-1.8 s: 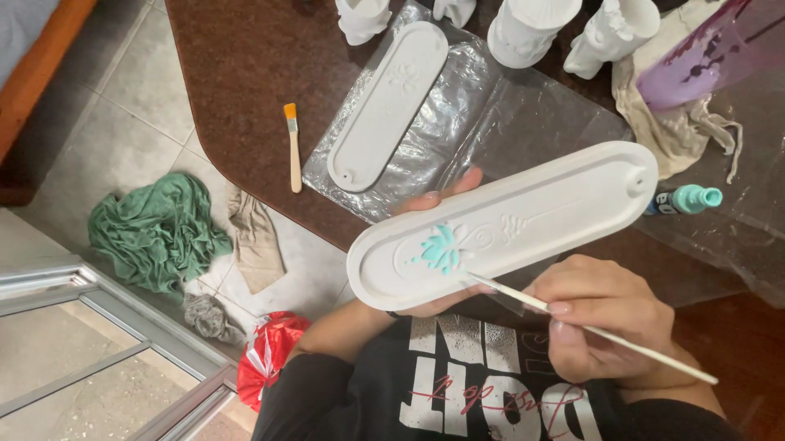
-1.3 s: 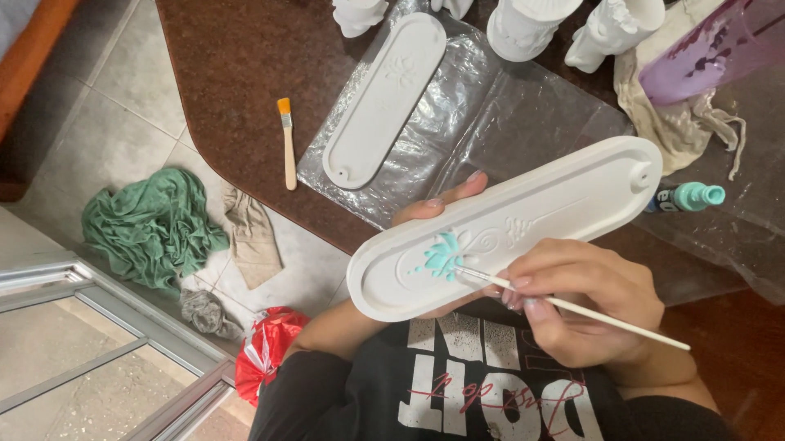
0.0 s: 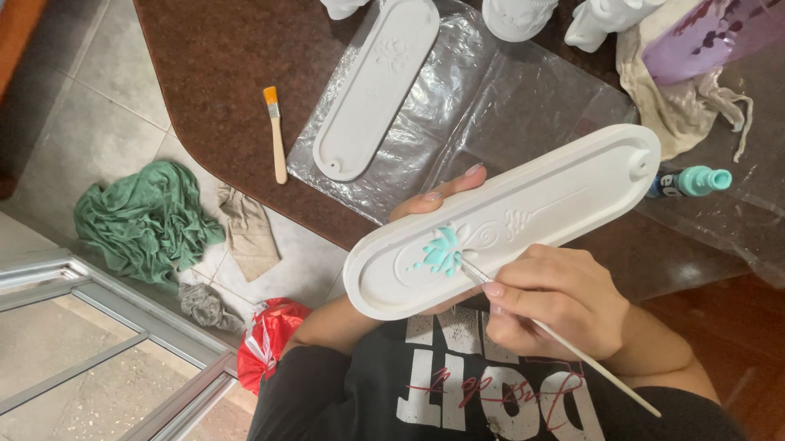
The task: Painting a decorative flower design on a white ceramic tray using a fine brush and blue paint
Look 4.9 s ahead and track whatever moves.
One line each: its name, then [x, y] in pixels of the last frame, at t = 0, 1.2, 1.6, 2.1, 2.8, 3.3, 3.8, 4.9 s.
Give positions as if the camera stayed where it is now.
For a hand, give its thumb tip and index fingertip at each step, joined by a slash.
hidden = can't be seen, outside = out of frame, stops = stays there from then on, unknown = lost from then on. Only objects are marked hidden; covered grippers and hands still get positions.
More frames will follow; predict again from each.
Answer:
white oval tray with turquoise flower: [500, 223] [501, 225] [501, 228] [490, 219] [479, 213] stops
fine white-handled paintbrush: [558, 336] [570, 342] [574, 343] [564, 355] [559, 345] [558, 341] [562, 345] [554, 338]
left hand: [438, 250]/[435, 207] [469, 263]/[446, 208] [490, 267]/[448, 221] [502, 275]/[438, 222] [499, 263]/[438, 216] stops
right hand: [493, 300]/[496, 290] [499, 302]/[497, 300] [506, 298]/[502, 298] [505, 311]/[505, 302] [502, 298]/[504, 291] [502, 294]/[504, 288] [498, 300]/[502, 297] [496, 297]/[495, 288]

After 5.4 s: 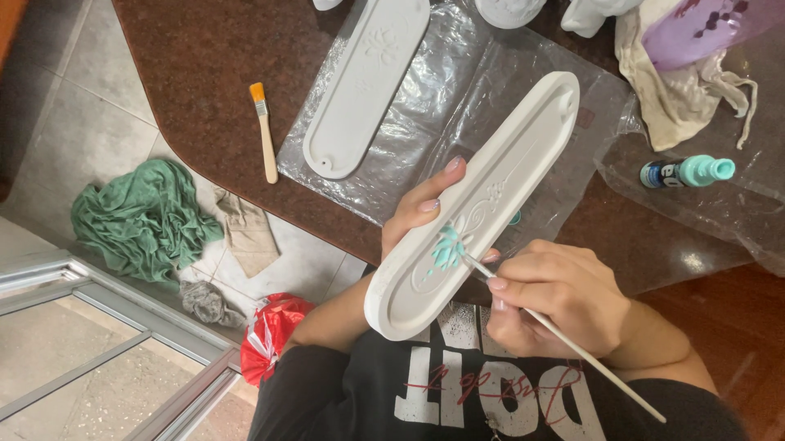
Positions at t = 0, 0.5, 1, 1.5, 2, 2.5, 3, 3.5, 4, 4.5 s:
white oval tray with turquoise flower: [475, 206] [475, 206] [478, 206] [477, 208] [479, 221] [422, 226] [425, 217] [423, 218] [465, 247] [486, 266]
fine white-handled paintbrush: [562, 337] [567, 334] [569, 334] [587, 339] [742, 311] [662, 211] [576, 218] [577, 215] [700, 280] [619, 376]
left hand: [495, 262]/[431, 211] [497, 258]/[431, 211] [498, 261]/[435, 212] [500, 261]/[434, 212] [451, 280]/[423, 171] [402, 264]/[411, 167] [400, 242]/[427, 171] [397, 244]/[429, 178] [421, 248]/[496, 198] [435, 258]/[512, 203]
right hand: [497, 291]/[499, 286] [503, 292]/[503, 287] [500, 292]/[504, 289] [521, 292]/[519, 291] [729, 324]/[743, 303] [604, 206]/[606, 205] [546, 215]/[543, 213] [545, 212]/[542, 212] [643, 256]/[651, 257] [564, 337]/[567, 342]

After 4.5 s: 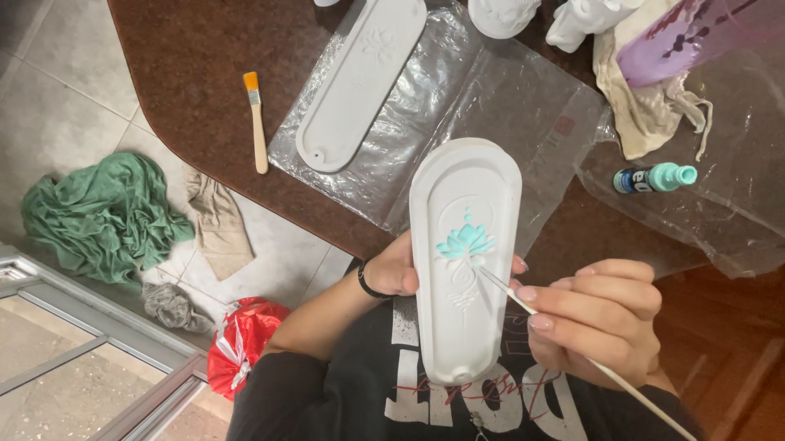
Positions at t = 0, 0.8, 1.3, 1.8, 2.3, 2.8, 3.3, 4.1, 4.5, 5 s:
white oval tray with turquoise flower: [464, 257] [465, 260] [469, 261] [475, 261] stops
fine white-handled paintbrush: [586, 355] [585, 348] [596, 339] [616, 334] [616, 335] [617, 333] [585, 358] [576, 353] [577, 356] [585, 355]
left hand: [416, 247]/[488, 199] [423, 261]/[498, 211] [430, 271]/[506, 216] [436, 281]/[515, 222] [428, 297]/[508, 249] [434, 303]/[506, 253] [429, 304]/[485, 244] [429, 305]/[492, 247] [435, 301]/[507, 252] [436, 302]/[509, 256]
right hand: [536, 322]/[539, 326] [542, 316]/[540, 320] [549, 313]/[547, 314] [556, 302]/[552, 305] [551, 298]/[549, 300] [548, 298]/[548, 294] [541, 316]/[540, 307] [538, 321]/[534, 313] [540, 321]/[533, 312] [543, 318]/[539, 310]

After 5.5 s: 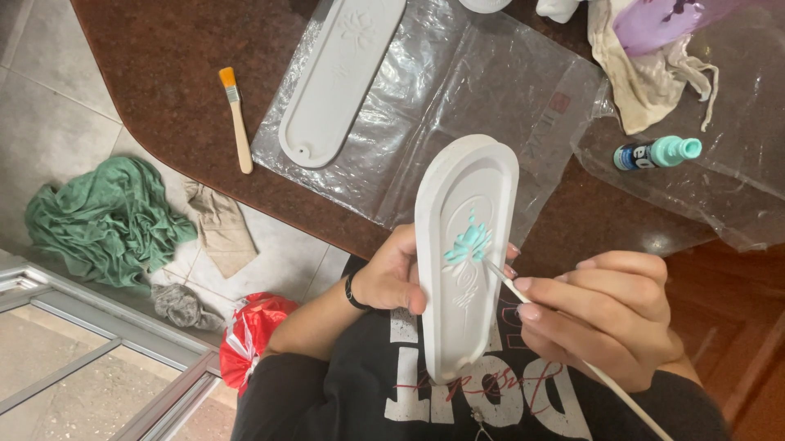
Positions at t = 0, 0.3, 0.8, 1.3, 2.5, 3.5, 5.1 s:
fine white-handled paintbrush: [578, 354] [576, 355] [642, 317] [587, 325] [576, 336] [646, 329] [568, 350]
left hand: [414, 305]/[480, 244] [422, 303]/[497, 249] [419, 293]/[483, 221] [421, 300]/[480, 225] [424, 303]/[481, 231] [426, 280]/[494, 250] unknown
right hand: [529, 316]/[529, 304] [532, 314]/[527, 306] [581, 296]/[575, 280] [536, 299]/[536, 281] [528, 308]/[534, 291] [597, 314]/[588, 291] [532, 326]/[523, 305]

